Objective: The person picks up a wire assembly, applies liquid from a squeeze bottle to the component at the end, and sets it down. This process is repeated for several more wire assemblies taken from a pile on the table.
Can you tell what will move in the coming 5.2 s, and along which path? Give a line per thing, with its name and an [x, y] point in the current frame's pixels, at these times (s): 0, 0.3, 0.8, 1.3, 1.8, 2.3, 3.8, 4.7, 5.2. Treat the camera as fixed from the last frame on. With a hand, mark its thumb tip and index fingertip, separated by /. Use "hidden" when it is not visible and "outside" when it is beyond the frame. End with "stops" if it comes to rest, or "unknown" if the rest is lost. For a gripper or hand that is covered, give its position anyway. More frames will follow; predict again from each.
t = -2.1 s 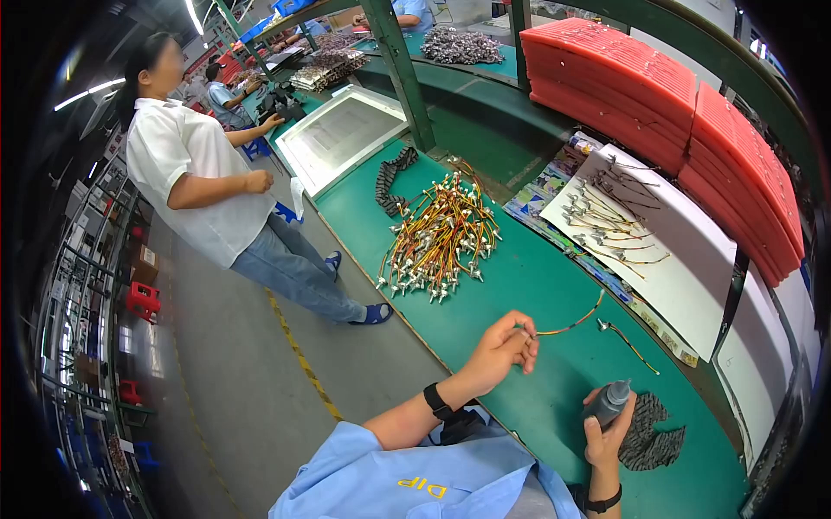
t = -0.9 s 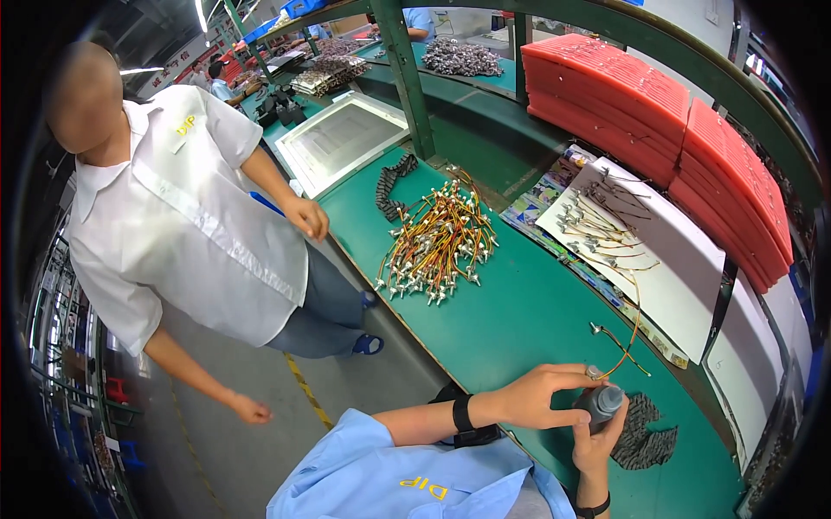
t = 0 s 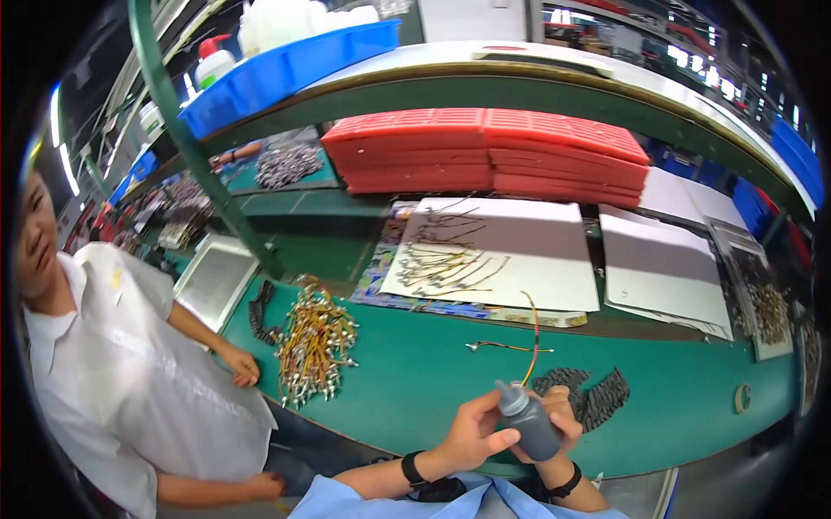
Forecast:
dark grey squeeze bottle: [530, 423] [545, 426] [570, 392] [566, 394] [566, 390] [534, 371] [546, 403] stops
wire assembly with metal component: [536, 339] [532, 343] [222, 314] [445, 347] [441, 341] [493, 348] [470, 352] stops
left hand: [515, 435]/[525, 394] [503, 434]/[510, 407] [240, 325]/[254, 328] [438, 378]/[441, 373] [442, 385]/[447, 369] [482, 402]/[484, 385] [479, 414]/[479, 394] stops
right hand: [499, 440]/[550, 419] [521, 463]/[553, 414] [587, 409]/[577, 373] [592, 391]/[558, 372] [593, 380]/[558, 373] [569, 366]/[527, 354] [532, 443]/[551, 380] [526, 442]/[551, 385] [524, 439]/[553, 381]

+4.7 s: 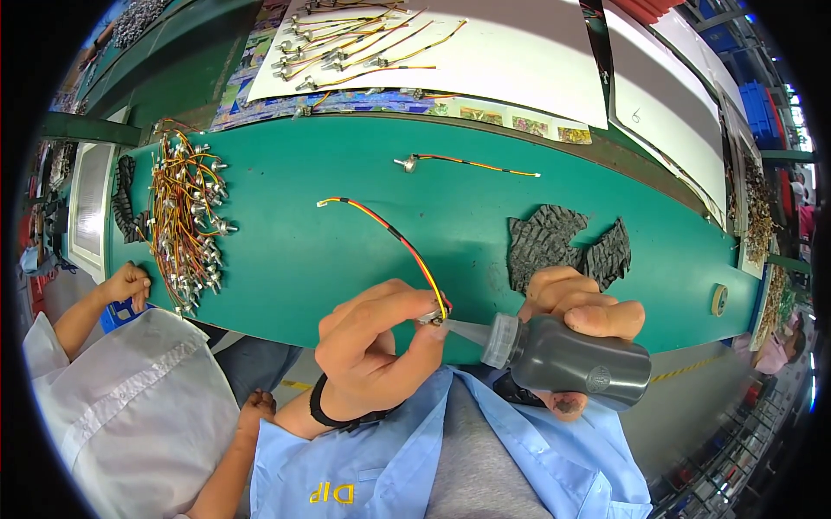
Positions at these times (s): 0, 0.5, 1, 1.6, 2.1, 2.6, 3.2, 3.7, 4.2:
dark grey squeeze bottle: [567, 356] [572, 353] [574, 352] [573, 350] [573, 256] [596, 249] [598, 231] [575, 221] [566, 219]
wire assembly with metal component: [401, 239] [414, 239] [413, 241] [410, 246] [425, 249] [333, 230] [127, 156] stops
left hand: [429, 321]/[428, 298] [432, 325]/[433, 298] [429, 328]/[428, 300] [422, 331]/[422, 305] [415, 327]/[420, 290] [401, 299]/[393, 262] [300, 286]/[282, 253] [244, 255]/[228, 240] [254, 243]/[244, 242]
right hand: [527, 415]/[585, 315] [523, 405]/[591, 311] [526, 402]/[591, 308] [535, 407]/[588, 306] [654, 269]/[560, 211] [662, 265]/[594, 218] [656, 240]/[597, 197] [625, 207]/[566, 216] [613, 202]/[552, 209]

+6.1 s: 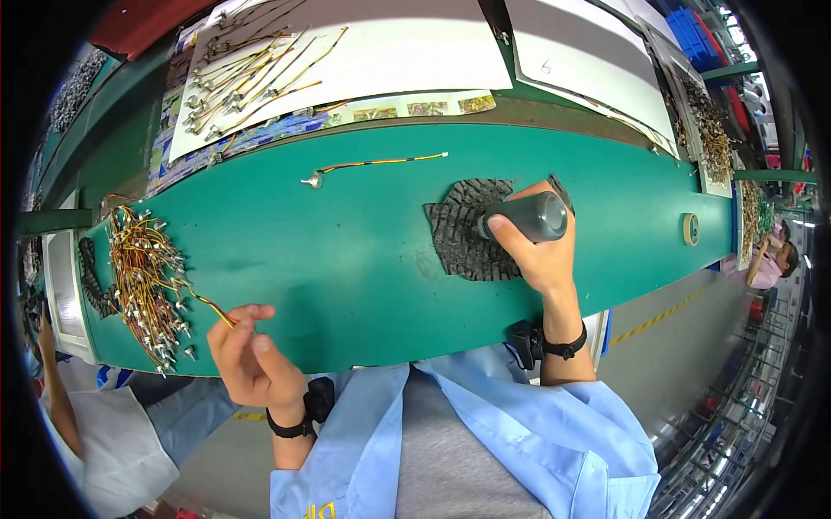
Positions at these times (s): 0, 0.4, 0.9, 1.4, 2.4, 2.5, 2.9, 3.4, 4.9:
dark grey squeeze bottle: [526, 218] [518, 218] [526, 215] [503, 271] [494, 360] [489, 364] [490, 369] [484, 371] [504, 303]
wire assembly with metal component: [210, 305] [186, 330] [214, 275] [233, 259] [271, 291] [266, 299] [271, 306] [274, 306] [281, 299]
left hand: [253, 334]/[241, 317] [249, 357]/[236, 341] [230, 301]/[212, 285] [313, 308]/[300, 281] [348, 343]/[329, 317] [348, 346]/[328, 321] [352, 350]/[333, 331] [353, 350]/[333, 331] [354, 360]/[332, 337]
right hand: [494, 221]/[512, 213] [516, 219]/[508, 207] [536, 205]/[521, 199] [540, 307]/[474, 221] [483, 431]/[485, 311] [473, 436]/[483, 318] [468, 440]/[482, 326] [463, 438]/[476, 326] [529, 384]/[494, 246]

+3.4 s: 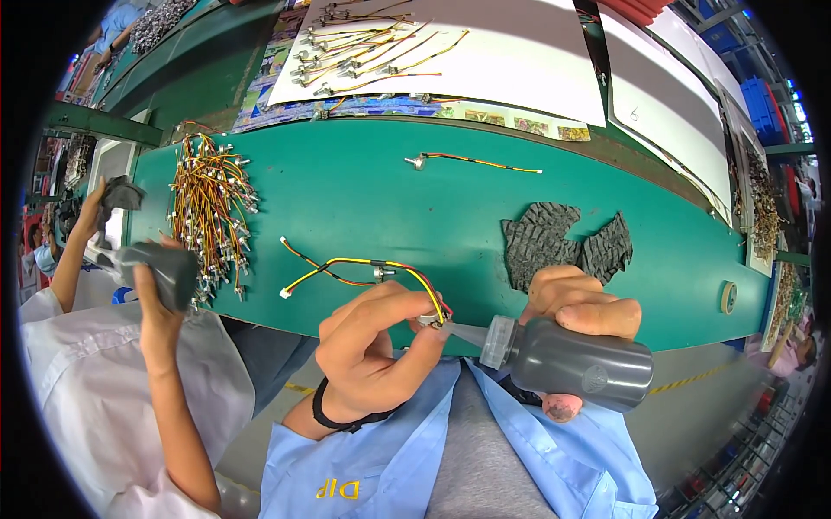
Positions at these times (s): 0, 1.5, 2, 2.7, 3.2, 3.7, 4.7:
dark grey squeeze bottle: [567, 359] [594, 304] [584, 257] [579, 240] [578, 233] [588, 229] [578, 225]
wire assembly with metal component: [371, 262] [382, 258] [354, 300] [394, 377] [505, 293] [483, 245] [439, 339]
left hand: [434, 324]/[430, 299] [433, 334]/[425, 305] [431, 317]/[433, 305] [440, 318]/[464, 300] [424, 303]/[452, 271] [395, 291]/[417, 260] [385, 295]/[405, 275]
right hand: [525, 425]/[576, 315] [602, 377]/[592, 256] [645, 278]/[573, 218] [634, 250]/[574, 212] [627, 237]/[572, 213] [631, 229]/[587, 210] [621, 224]/[571, 204]

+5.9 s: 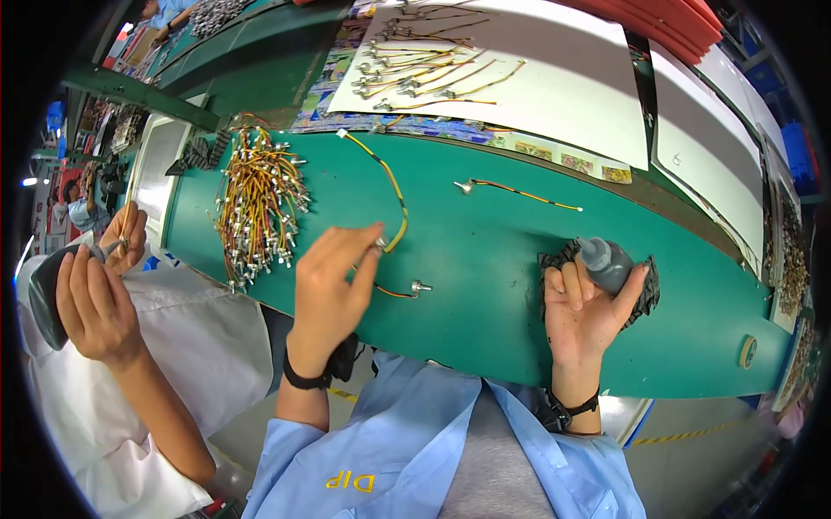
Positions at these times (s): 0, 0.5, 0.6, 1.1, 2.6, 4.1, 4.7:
dark grey squeeze bottle: [606, 265] [602, 263] [600, 262] [595, 261] [575, 266] [642, 268] [612, 361]
wire assembly with metal component: [393, 184] [335, 187] stops
wire assembly with metal component: [386, 291] [386, 291] [386, 291] [370, 282] [468, 267] [457, 182] [430, 224]
left hand: [373, 255]/[380, 229] [328, 238]/[325, 219] [330, 252]/[325, 233] [401, 307]/[403, 297] [494, 308]/[493, 295] [474, 248]/[480, 224] [459, 316]/[463, 278]
right hand: [647, 267]/[603, 246] [645, 262]/[598, 246] [644, 262]/[597, 246] [639, 258]/[588, 246] [623, 279]/[567, 241] [667, 278]/[637, 241] [576, 434]/[623, 310]

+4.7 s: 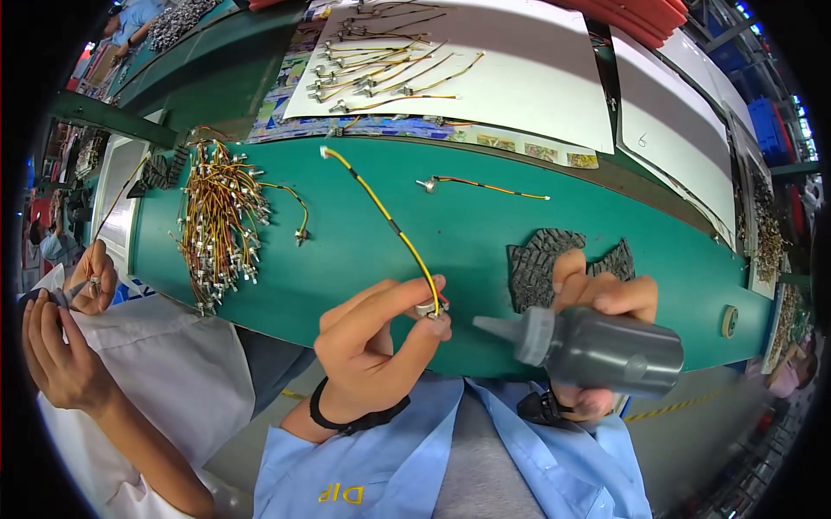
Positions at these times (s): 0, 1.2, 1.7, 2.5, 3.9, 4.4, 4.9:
dark grey squeeze bottle: [599, 350] [584, 365] [583, 367] [585, 366] [588, 359] [603, 273] [593, 255]
wire assembly with metal component: [393, 226] [381, 253] [378, 255] [380, 255] [375, 259] [337, 302] [439, 249]
left hand: [433, 318]/[432, 279] [443, 346]/[443, 313] [442, 343]/[443, 313] [443, 345]/[444, 315] [437, 352]/[435, 324] [439, 332]/[446, 319] [435, 319]/[460, 300]
right hand: [571, 428]/[605, 298] [539, 441]/[583, 335] [538, 441]/[580, 324] [543, 435]/[584, 333] [536, 419]/[594, 334] [650, 295]/[601, 236] [628, 259]/[582, 226]

